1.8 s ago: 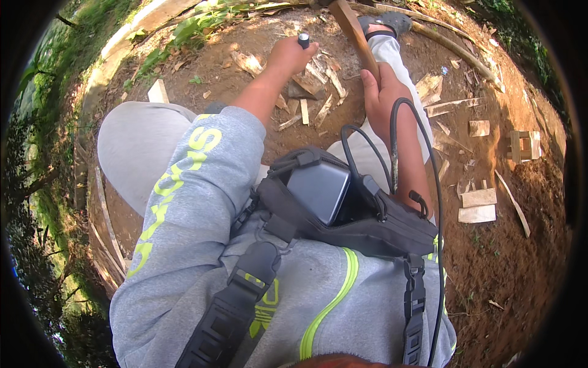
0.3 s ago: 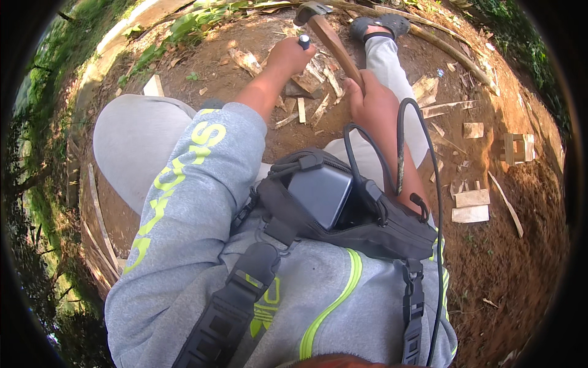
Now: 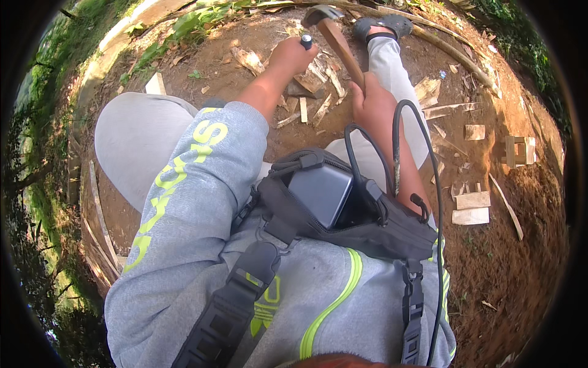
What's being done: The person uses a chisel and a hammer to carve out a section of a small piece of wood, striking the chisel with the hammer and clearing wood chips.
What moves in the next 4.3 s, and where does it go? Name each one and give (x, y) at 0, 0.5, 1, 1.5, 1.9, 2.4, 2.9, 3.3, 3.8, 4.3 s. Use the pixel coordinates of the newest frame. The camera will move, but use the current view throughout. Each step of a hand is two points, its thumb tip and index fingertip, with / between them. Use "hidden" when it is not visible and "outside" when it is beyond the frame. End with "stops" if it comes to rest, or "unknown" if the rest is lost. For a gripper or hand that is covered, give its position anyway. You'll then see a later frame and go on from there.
claw hammer with wooden handle: (337, 44) (329, 50) (446, 97) (340, 66) (329, 81) (394, 75) (408, 214) (404, 230) hidden hidden
blue-handled chisel: (305, 48) (303, 48) (297, 46) (296, 48) (291, 41) (299, 47) (291, 46) (292, 47) (305, 43) (308, 45)
left hand: (317, 48)/(303, 54) (314, 48)/(303, 54) (309, 47)/(298, 51) (310, 49)/(296, 54) (308, 39)/(295, 53) (312, 48)/(297, 56) (304, 41)/(296, 48) (306, 42)/(296, 50) (318, 45)/(298, 51) (316, 54)/(302, 57)
right hand: (354, 81)/(363, 85) (349, 89)/(358, 89) (432, 137)/(421, 140) (351, 90)/(359, 93) (339, 105)/(346, 104) (395, 107)/(390, 112) (405, 227)/(405, 228) (409, 241)/(409, 244) (407, 242)/(405, 246) (405, 246)/(407, 246)

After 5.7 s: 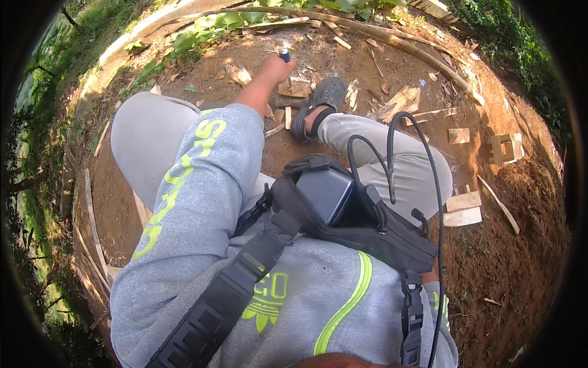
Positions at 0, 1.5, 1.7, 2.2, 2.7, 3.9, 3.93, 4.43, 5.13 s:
claw hammer with wooden handle: hidden (331, 38) (323, 48) (314, 93) (319, 91) (315, 86) stops
left hand: (295, 64)/(283, 66) (300, 63)/(291, 67) (301, 64)/(291, 67) (295, 60)/(285, 67) (293, 69)/(284, 74) (296, 78)/(299, 73) (296, 79)/(299, 73) (299, 75)/(300, 72) (294, 75)/(295, 72)
right hand: (389, 228)/(393, 227) (337, 75)/(349, 85) (336, 76)/(347, 87) (321, 110)/(329, 113) (326, 107)/(329, 108) stops

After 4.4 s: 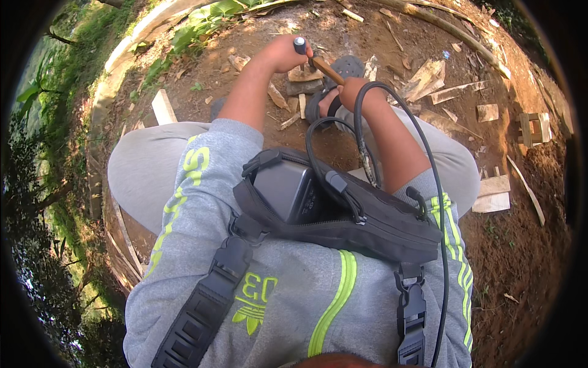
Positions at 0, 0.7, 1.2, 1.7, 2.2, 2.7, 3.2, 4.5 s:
claw hammer with wooden handle: (327, 71) (327, 72) (328, 71) (328, 72) (329, 72) (327, 73) (330, 73) (324, 41)
blue-handled chisel: (300, 51) (296, 51) (294, 39) (301, 45) (303, 47) (304, 48) (309, 41) (278, 42)
left hand: (308, 61)/(309, 57) (302, 61)/(304, 57) (302, 47)/(301, 44) (308, 54)/(308, 50) (308, 56)/(309, 51) (308, 58)/(310, 54) (316, 45)/(306, 49) (281, 47)/(279, 44)
right hand: (341, 87)/(349, 91) (341, 88)/(348, 92) (340, 89)/(348, 93) (343, 89)/(351, 93) (338, 91)/(348, 96) (335, 94)/(345, 100) (342, 89)/(353, 95) (331, 52)/(338, 55)

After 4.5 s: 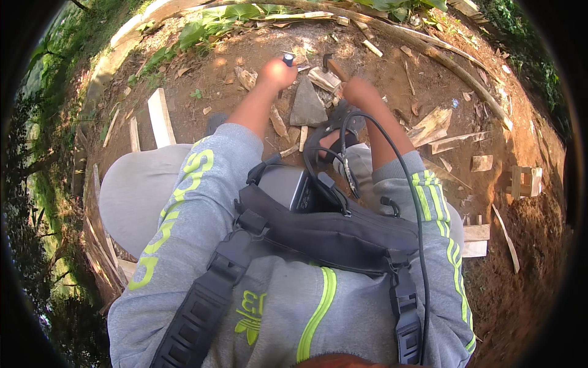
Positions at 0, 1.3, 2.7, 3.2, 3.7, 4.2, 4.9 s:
claw hammer with wooden handle: (338, 71) (348, 64) (320, 77) (321, 76) (343, 71) (374, 95) (347, 82)
blue-handled chisel: (290, 63) (293, 107) (313, 227) (280, 115) (300, 79) (311, 78) (308, 78)
small wooden block being carved: (323, 80) (331, 72) (301, 100) (297, 109) (305, 116) stops
left hand: (293, 69)/(291, 65) (308, 117)/(324, 106) (301, 232)/(313, 223) (281, 123)/(271, 119) (309, 85)/(296, 84) (323, 83)/(302, 81) (318, 83)/(301, 79)
right hand: (343, 85)/(349, 89) (332, 83)/(340, 90) (309, 105)/(316, 106) (319, 108)/(326, 105) (346, 97)/(360, 105) (389, 142)/(394, 151) (361, 129)/(370, 134)

